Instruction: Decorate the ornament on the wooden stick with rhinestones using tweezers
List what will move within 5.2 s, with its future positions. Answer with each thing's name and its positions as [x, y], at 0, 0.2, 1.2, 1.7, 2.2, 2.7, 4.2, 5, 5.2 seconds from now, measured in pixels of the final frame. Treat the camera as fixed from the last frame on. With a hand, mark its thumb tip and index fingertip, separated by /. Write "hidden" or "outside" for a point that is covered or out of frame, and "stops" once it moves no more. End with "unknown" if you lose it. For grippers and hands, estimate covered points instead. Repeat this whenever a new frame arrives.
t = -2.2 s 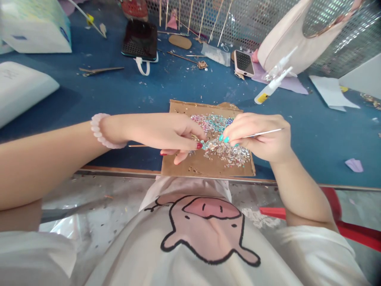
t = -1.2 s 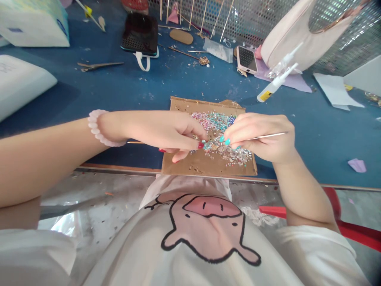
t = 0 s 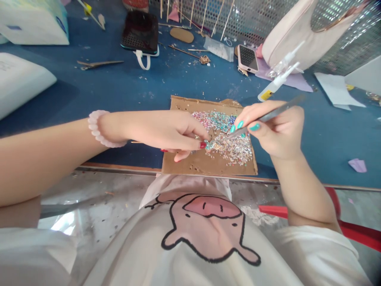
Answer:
metal tweezers: [265, 118] [251, 114] [245, 117] [245, 117] [250, 115] stops
right hand: [244, 128]/[239, 128] [238, 119]/[233, 121] [231, 121]/[232, 126] [230, 121]/[230, 125] [235, 117]/[232, 123] [233, 119]/[230, 124] [237, 117]/[233, 122] [232, 120]/[229, 127] [235, 120]/[231, 125]

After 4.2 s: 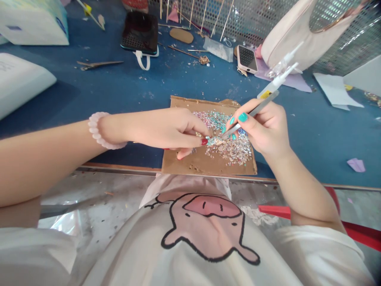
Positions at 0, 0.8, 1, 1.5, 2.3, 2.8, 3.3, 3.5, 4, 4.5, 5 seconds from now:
wooden stick with jeweled ornament: [213, 142] [212, 142] [213, 142] [213, 142] [212, 143] [212, 143] [212, 143] [212, 143] [213, 142] [218, 143] [219, 149]
metal tweezers: [249, 115] [247, 118] [248, 117] [251, 117] [247, 118] [250, 117] [249, 117] [249, 117] [252, 116] [295, 111] [285, 164]
left hand: [198, 145]/[187, 152] [196, 145]/[186, 152] [198, 145]/[188, 153] [197, 144]/[188, 153] [196, 145]/[186, 153] [194, 144]/[186, 153] [195, 145]/[186, 154] [195, 145]/[186, 153] [198, 145]/[187, 153] [204, 146]/[191, 156] [209, 157]/[219, 160]
right hand: [236, 116]/[232, 122] [232, 120]/[229, 127] [235, 120]/[230, 125] [236, 119]/[233, 126] [231, 121]/[229, 127] [235, 119]/[232, 124] [233, 119]/[229, 125] [233, 119]/[229, 125] [236, 118]/[231, 124] [271, 115]/[263, 112] [247, 157]/[269, 148]

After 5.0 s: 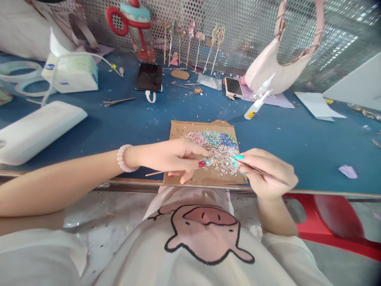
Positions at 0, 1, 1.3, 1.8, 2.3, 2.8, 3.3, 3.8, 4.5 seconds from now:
wooden stick with jeweled ornament: [210, 161] [208, 175] [207, 175] [207, 176] [207, 175] [206, 176] [207, 175] [207, 171] [210, 157]
metal tweezers: [257, 170] [242, 181] [242, 181] [241, 181] [240, 182] [239, 182] [240, 180] [243, 182] [240, 181]
left hand: [201, 168]/[210, 170] [192, 180]/[209, 186] [193, 178]/[214, 179] [193, 177]/[208, 189] [193, 178]/[208, 189] [193, 178]/[207, 190] [192, 177]/[211, 187] [199, 177]/[213, 173] [205, 164]/[214, 158]
right hand: [232, 167]/[241, 158] [226, 177]/[223, 177] [225, 176]/[221, 177] [224, 178]/[220, 177] [223, 180]/[221, 179] [223, 179]/[220, 178] [223, 176]/[220, 179] [230, 181]/[226, 179] [230, 181]/[228, 176]

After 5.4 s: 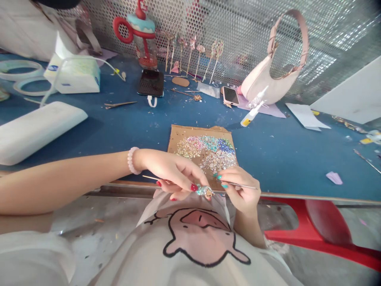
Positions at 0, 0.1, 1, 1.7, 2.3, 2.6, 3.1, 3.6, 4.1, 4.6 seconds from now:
wooden stick with jeweled ornament: [204, 191] [205, 188] [203, 179] stops
metal tweezers: [234, 184] [234, 183] [233, 184] [235, 185] [255, 179] [254, 174] [244, 175] [245, 167] [244, 167] [241, 171]
left hand: [199, 192]/[208, 202] [199, 192]/[207, 199] [194, 181]/[205, 188] [191, 186]/[206, 190] [191, 183]/[206, 185] [195, 184]/[205, 184] [191, 181]/[207, 182] [192, 183]/[207, 184] stops
right hand: [220, 180]/[218, 181] [221, 180]/[219, 180] [220, 180]/[217, 183] [224, 182]/[219, 184] [242, 175]/[239, 176] [244, 173]/[241, 176] [234, 173]/[232, 176] [237, 166]/[235, 165] [236, 164]/[233, 164] [234, 170]/[231, 171]

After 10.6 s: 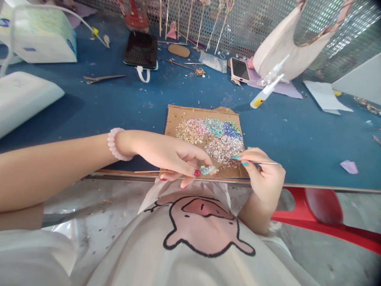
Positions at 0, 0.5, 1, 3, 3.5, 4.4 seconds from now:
wooden stick with jeweled ornament: [208, 170] [208, 170] [208, 170] [209, 152] [210, 152] [208, 161]
metal tweezers: [253, 161] [252, 160] [252, 160] hidden hidden [244, 167]
left hand: [194, 174]/[212, 176] [194, 173]/[213, 176] [194, 176]/[211, 177] [200, 160]/[195, 169] [199, 159]/[199, 166] [193, 171]/[209, 173]

